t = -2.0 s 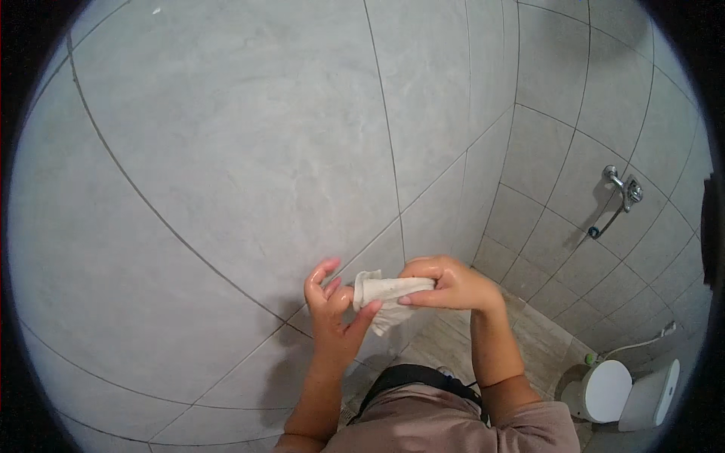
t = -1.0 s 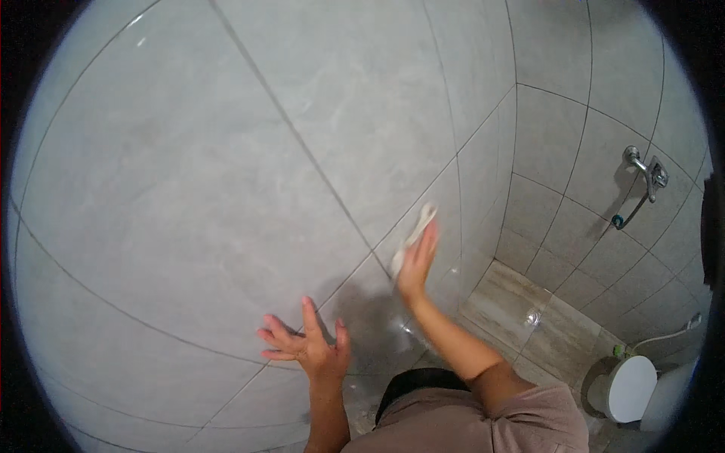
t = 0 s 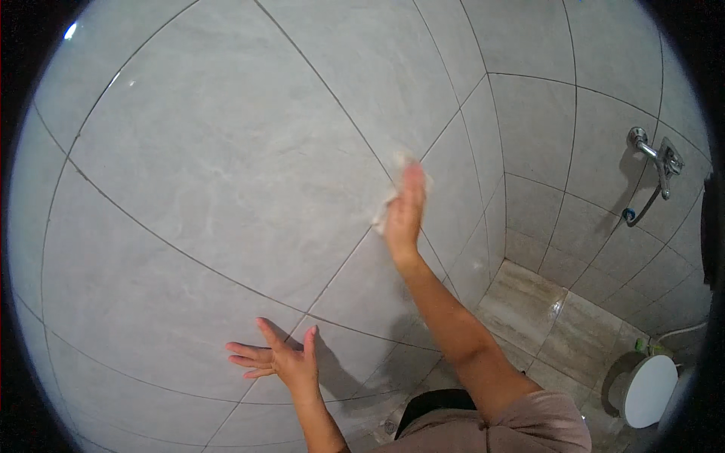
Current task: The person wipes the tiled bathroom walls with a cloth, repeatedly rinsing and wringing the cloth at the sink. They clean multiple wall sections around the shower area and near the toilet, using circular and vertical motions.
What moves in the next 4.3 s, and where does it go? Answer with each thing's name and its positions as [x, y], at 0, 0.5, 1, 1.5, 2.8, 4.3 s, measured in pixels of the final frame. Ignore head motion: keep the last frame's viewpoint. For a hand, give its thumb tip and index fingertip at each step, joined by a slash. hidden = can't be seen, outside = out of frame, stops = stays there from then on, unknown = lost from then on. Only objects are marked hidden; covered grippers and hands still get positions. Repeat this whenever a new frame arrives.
white cleaning cloth: [399, 195] [404, 169] [410, 101] [428, 83] [388, 93] [219, 243]
left hand: [314, 329]/[255, 319] [360, 308]/[313, 279] [390, 248]/[347, 224] [429, 193]/[388, 168] [400, 187]/[356, 172] [287, 332]/[227, 361]
right hand: [391, 206]/[397, 180] [401, 187]/[403, 156] [412, 123]/[401, 96] [433, 105]/[423, 81] [401, 101]/[383, 94] [230, 251]/[205, 263]

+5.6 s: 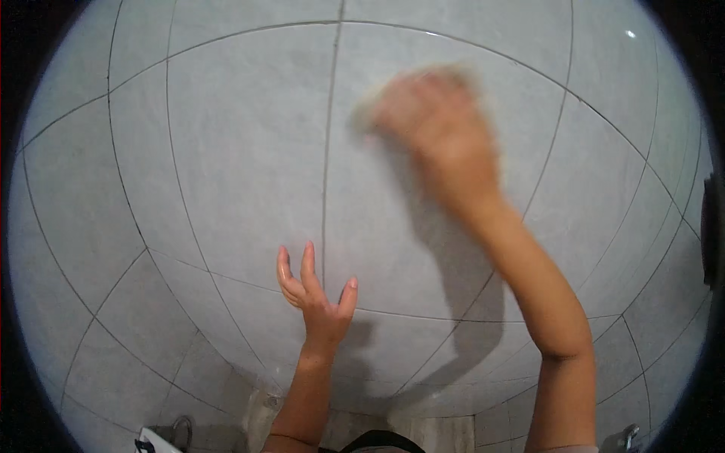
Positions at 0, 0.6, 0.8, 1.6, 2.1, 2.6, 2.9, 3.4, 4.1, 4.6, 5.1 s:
white cleaning cloth: [415, 109] [200, 165] [230, 3] [147, 195] [175, 238] [209, 125] [236, 201] [363, 171] [592, 218] [588, 259] [622, 244]
left hand: [342, 283]/[301, 247] [247, 259]/[207, 225] [241, 259]/[204, 223] [219, 271]/[182, 249] [196, 287]/[183, 281] [229, 279]/[204, 251] [255, 284]/[233, 249] [321, 302]/[301, 259] [438, 335]/[438, 297] [502, 357]/[502, 317] [567, 359]/[573, 329]
right hand: [416, 153]/[392, 133] [206, 164]/[189, 165] [219, 20]/[215, 10] [142, 192]/[133, 192] [172, 254]/[165, 246] [205, 160]/[190, 147] [231, 222]/[215, 214] [367, 201]/[344, 179] [578, 231]/[588, 202] [572, 265]/[583, 247] [609, 257]/[618, 240]

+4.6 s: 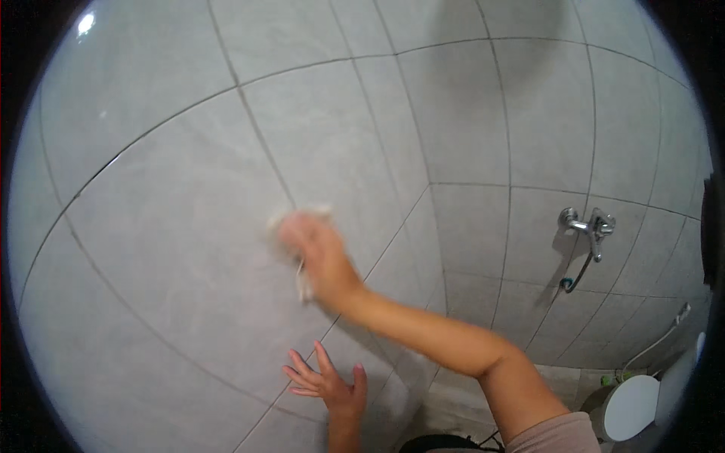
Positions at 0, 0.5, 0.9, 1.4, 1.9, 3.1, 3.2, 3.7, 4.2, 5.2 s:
white cleaning cloth: [297, 240] [334, 167] [378, 122] [424, 103] [484, 103] [632, 75] [656, 89] [668, 128] hidden hidden
left hand: [358, 366]/[315, 346] [421, 290]/[392, 268] [438, 242]/[409, 216] [474, 191]/[448, 170] [507, 162]/[484, 143] [577, 164]/[567, 132] [583, 164]/[574, 131] [590, 167]/[587, 134] [618, 164]/[618, 131] [680, 167]/[681, 140]
right hand: [290, 263]/[275, 242] [337, 192]/[321, 174] [370, 135]/[365, 117] [424, 116]/[420, 115] [489, 106]/[477, 102] [636, 93]/[631, 80] [653, 99]/[650, 85] [657, 137]/[657, 125] unknown

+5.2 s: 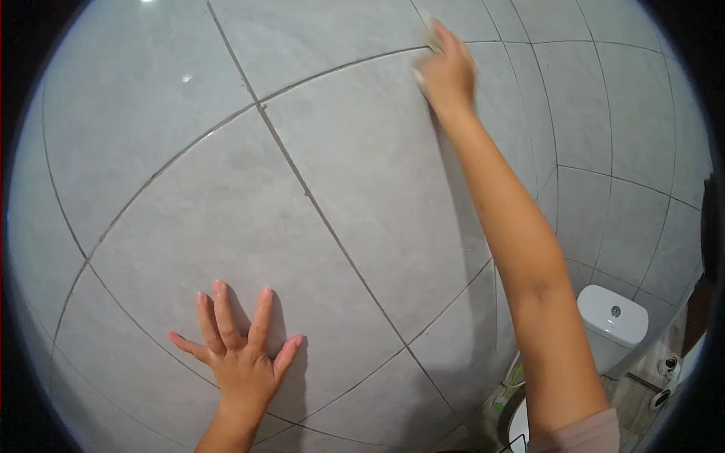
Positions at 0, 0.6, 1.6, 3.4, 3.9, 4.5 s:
white cleaning cloth: [434, 51] [396, 333] [478, 221] [556, 220] [549, 172] [542, 145]
left hand: [299, 338]/[264, 294] [291, 338]/[283, 305] [463, 314]/[454, 284] [531, 256]/[522, 230] [535, 258]/[533, 228] [531, 282]/[521, 261]
right hand: [421, 60]/[420, 32] [399, 348]/[387, 338] [493, 234]/[485, 219] [551, 213]/[555, 203] [547, 172]/[551, 158] [543, 155]/[544, 137]

